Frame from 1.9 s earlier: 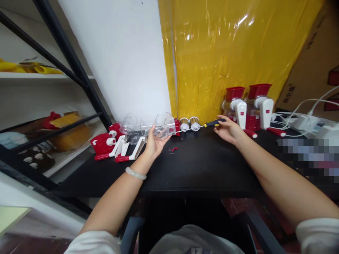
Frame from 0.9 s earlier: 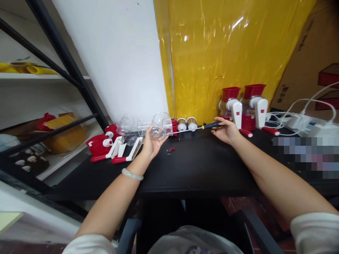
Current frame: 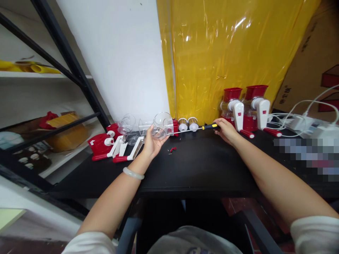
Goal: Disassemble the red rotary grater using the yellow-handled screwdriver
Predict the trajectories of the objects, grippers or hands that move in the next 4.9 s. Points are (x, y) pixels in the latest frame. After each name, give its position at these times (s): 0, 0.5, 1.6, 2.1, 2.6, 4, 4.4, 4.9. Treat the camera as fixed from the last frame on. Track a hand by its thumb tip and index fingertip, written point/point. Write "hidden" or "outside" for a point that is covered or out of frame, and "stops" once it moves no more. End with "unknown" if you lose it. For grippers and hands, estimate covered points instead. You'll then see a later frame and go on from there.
left hand: (154, 125)/(158, 126) (153, 125)/(158, 126) (153, 126)/(159, 126) (153, 125)/(158, 126) (149, 123)/(143, 127) (147, 124)/(150, 131) (148, 124)/(151, 132) (150, 125)/(153, 133)
right hand: (214, 121)/(217, 123) (216, 122)/(218, 121) (216, 123)/(218, 123) (213, 118)/(218, 124) (212, 119)/(214, 123) (221, 118)/(219, 121) (216, 118)/(220, 120) (216, 120)/(218, 123)

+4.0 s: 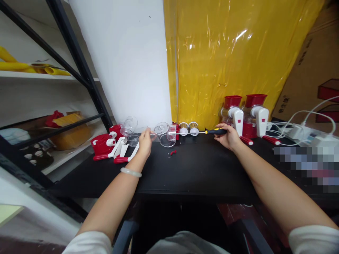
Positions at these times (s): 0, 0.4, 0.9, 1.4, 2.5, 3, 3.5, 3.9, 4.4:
right hand: (221, 124)/(219, 127) (217, 124)/(220, 126) (217, 126)/(219, 129) (215, 127)/(218, 130) (215, 128)/(218, 127) (213, 126)/(216, 130) (217, 123)/(218, 131) (220, 123)/(219, 126) (219, 124)/(220, 125)

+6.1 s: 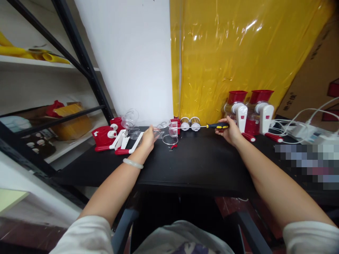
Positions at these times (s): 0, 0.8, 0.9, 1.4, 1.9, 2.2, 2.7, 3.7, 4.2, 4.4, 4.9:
right hand: (223, 118)/(221, 123) (219, 123)/(221, 122) (221, 124)/(222, 121) (220, 123)/(223, 120) (219, 122)/(222, 122) (222, 117)/(222, 124) (224, 117)/(221, 123) (219, 124)/(221, 121) (217, 122)/(220, 125) (220, 123)/(223, 121) (217, 121)/(221, 127)

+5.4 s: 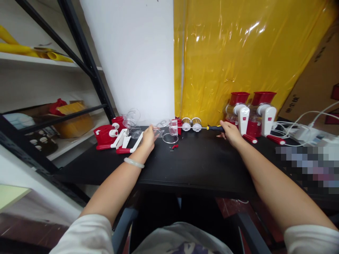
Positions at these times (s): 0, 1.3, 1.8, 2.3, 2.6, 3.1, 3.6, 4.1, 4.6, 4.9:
right hand: (218, 121)/(221, 127) (217, 121)/(220, 126) (223, 117)/(220, 126) (219, 124)/(222, 119) (221, 124)/(223, 117) (221, 122)/(222, 122) (220, 122)/(221, 122) (218, 121)/(220, 124) (219, 119)/(221, 125) (223, 123)/(225, 121)

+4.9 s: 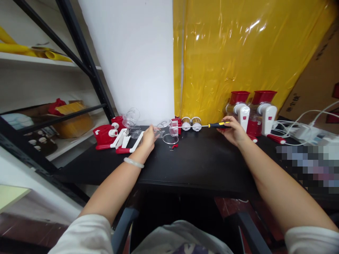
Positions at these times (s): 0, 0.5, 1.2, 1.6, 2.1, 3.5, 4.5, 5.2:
right hand: (223, 122)/(226, 121) (221, 123)/(225, 120) (224, 120)/(225, 120) (220, 123)/(223, 121) (217, 120)/(221, 124) (227, 116)/(226, 120) (222, 121)/(226, 120) (225, 118)/(225, 121)

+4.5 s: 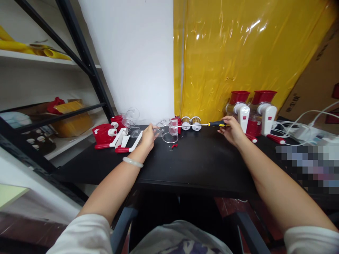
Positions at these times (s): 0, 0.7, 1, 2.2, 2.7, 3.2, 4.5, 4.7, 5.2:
right hand: (223, 120)/(226, 120) (226, 118)/(225, 121) (220, 117)/(220, 124) (221, 120)/(222, 123) (220, 118)/(219, 125) (222, 117)/(223, 123) (219, 119)/(222, 124) (219, 122)/(223, 121) (218, 121)/(221, 123)

